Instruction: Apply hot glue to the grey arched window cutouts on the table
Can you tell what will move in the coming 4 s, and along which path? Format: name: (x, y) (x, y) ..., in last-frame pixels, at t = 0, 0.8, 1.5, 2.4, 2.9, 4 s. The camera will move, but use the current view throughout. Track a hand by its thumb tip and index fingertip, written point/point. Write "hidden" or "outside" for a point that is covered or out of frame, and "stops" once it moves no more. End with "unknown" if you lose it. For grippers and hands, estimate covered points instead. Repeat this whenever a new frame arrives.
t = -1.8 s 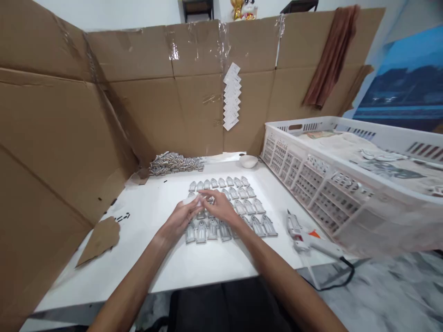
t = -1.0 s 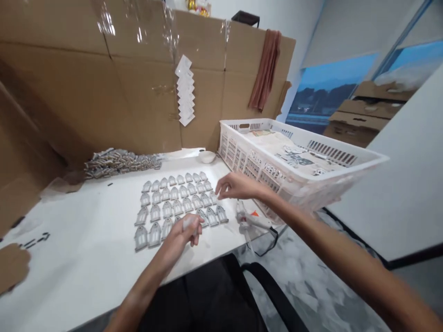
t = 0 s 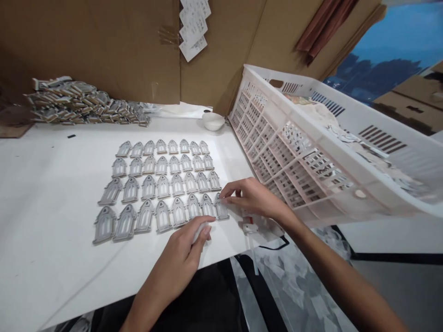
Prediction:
stack of translucent white paper pieces: (199, 231) (189, 231) (180, 233) (170, 230) (171, 232) (172, 234)
translucent white paper piece: hidden (212, 220) (230, 202) (223, 199) (212, 203) (208, 214)
left hand: (209, 230)/(215, 216) (206, 223)/(207, 224) (204, 224)/(197, 226) (182, 221)/(184, 215) (186, 223)/(190, 214) (186, 224)/(192, 216)
right hand: (224, 200)/(221, 203) (217, 219)/(215, 210) (228, 200)/(231, 202) (227, 197)/(227, 198) (214, 201)/(216, 204) (211, 204)/(210, 207)

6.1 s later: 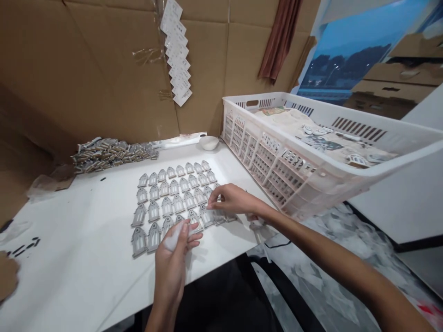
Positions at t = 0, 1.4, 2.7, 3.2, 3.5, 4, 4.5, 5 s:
stack of translucent white paper pieces: (173, 240) (178, 238) (157, 261) (156, 262) (147, 263) (152, 264) (154, 263) (159, 263)
left hand: (188, 225)/(187, 221) (192, 222)/(191, 222) (175, 246)/(173, 242) (171, 247)/(173, 239) (161, 247)/(162, 238) (163, 249)/(166, 240) (166, 246)/(170, 240) (169, 250)/(173, 244)
right hand: (207, 207)/(209, 209) (195, 215)/(196, 218) (191, 219)/(192, 217) (181, 230)/(184, 231) (184, 223)/(188, 227) (180, 227)/(185, 229) (182, 224)/(187, 224) (166, 246)/(163, 249)

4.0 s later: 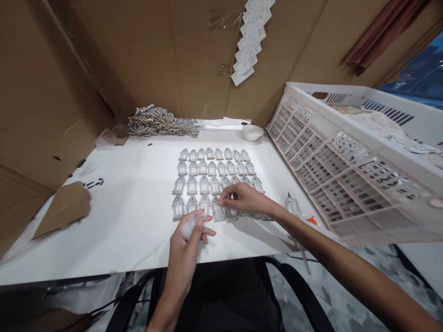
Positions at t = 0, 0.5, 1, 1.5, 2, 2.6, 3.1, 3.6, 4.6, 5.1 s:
stack of translucent white paper pieces: (189, 228) (192, 228) (196, 229) (185, 227) (166, 226) (170, 232) (173, 234) (173, 234) (153, 229) (154, 232)
translucent white paper piece: hidden hidden (211, 219) (217, 200) (213, 204) (206, 209) stops
left hand: (202, 218)/(201, 211) (206, 217)/(205, 213) (209, 221)/(208, 217) (194, 217)/(196, 208) (176, 215)/(178, 206) (183, 214)/(186, 214) (187, 216)/(191, 220) (188, 215)/(192, 218) (168, 213)/(170, 210) (169, 212)/(172, 218)
right hand: (217, 204)/(220, 207) (223, 202)/(226, 204) (208, 217)/(204, 218) (214, 194)/(215, 194) (210, 200)/(211, 200) (204, 203)/(204, 202) (200, 206)/(200, 200) (186, 215)/(189, 213) (193, 204)/(193, 206) (179, 213)/(180, 208)

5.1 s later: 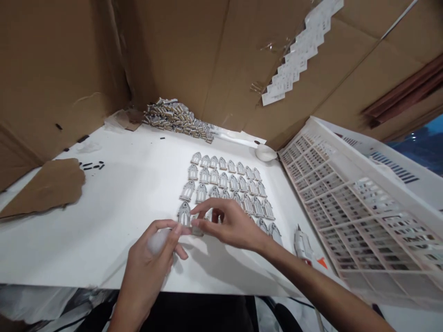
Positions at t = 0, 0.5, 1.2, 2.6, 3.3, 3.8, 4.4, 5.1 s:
stack of translucent white paper pieces: (159, 242) (156, 242) (142, 229) (150, 238) (154, 240) stops
translucent white paper piece: hidden (178, 229) (184, 215) stops
left hand: (183, 222)/(179, 228) (182, 224)/(183, 229) (153, 216)/(155, 208) (174, 216)/(175, 225) (177, 219)/(178, 219) (174, 220)/(179, 219) (175, 222)/(179, 216) (178, 221)/(180, 223)
right hand: (191, 223)/(190, 217) (183, 232)/(176, 219) (189, 211)/(188, 209) (185, 206)/(184, 201) (194, 185)/(189, 187) (194, 183)/(189, 183) (191, 183)/(189, 182) (192, 195)/(194, 193)

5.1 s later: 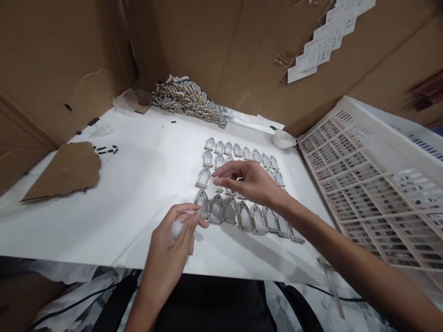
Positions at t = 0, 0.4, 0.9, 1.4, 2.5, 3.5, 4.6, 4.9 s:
stack of translucent white paper pieces: (178, 228) (178, 230) (177, 231) (185, 233) (186, 234) (179, 229) (193, 237) hidden
translucent white paper piece: hidden hidden hidden (206, 210) (217, 207) (232, 183) stops
translucent white paper piece: hidden hidden hidden hidden hidden hidden (215, 225) (262, 178)
left hand: (200, 207)/(199, 210) (197, 209)/(200, 215) (198, 208)/(201, 215) (206, 215)/(201, 207) (213, 216)/(202, 214) (200, 212)/(204, 228) (215, 233)/(211, 247) (211, 222)/(204, 228)
right hand: (212, 181)/(212, 180) (219, 176)/(217, 178) (219, 177)/(217, 176) (209, 211)/(205, 205) (220, 203)/(220, 196) (234, 180)/(234, 180) (216, 224)/(213, 224) (258, 175)/(254, 177)

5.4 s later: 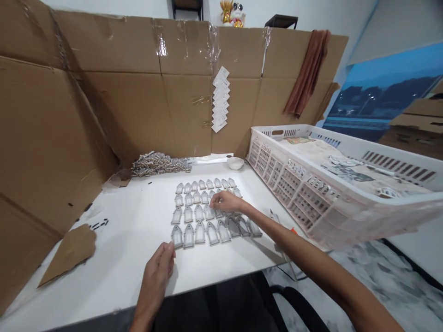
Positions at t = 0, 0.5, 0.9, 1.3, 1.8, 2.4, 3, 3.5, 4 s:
translucent white paper piece: hidden hidden hidden (200, 238) (221, 203) (219, 211) hidden hidden hidden
left hand: (174, 242)/(171, 261) (172, 243)/(177, 254) (186, 244)/(183, 257) (204, 237)/(202, 252) (169, 233)/(168, 244) (166, 241)/(165, 246) (174, 243)/(174, 258) (188, 253)/(189, 261) (186, 254)/(189, 267)
right hand: (212, 206)/(211, 208) (211, 209)/(210, 211) (198, 225)/(198, 222) (199, 238)/(202, 238) (219, 201)/(224, 202) (217, 209)/(221, 208) (205, 241)/(202, 234) (196, 265)/(192, 254) (192, 259)/(190, 254)

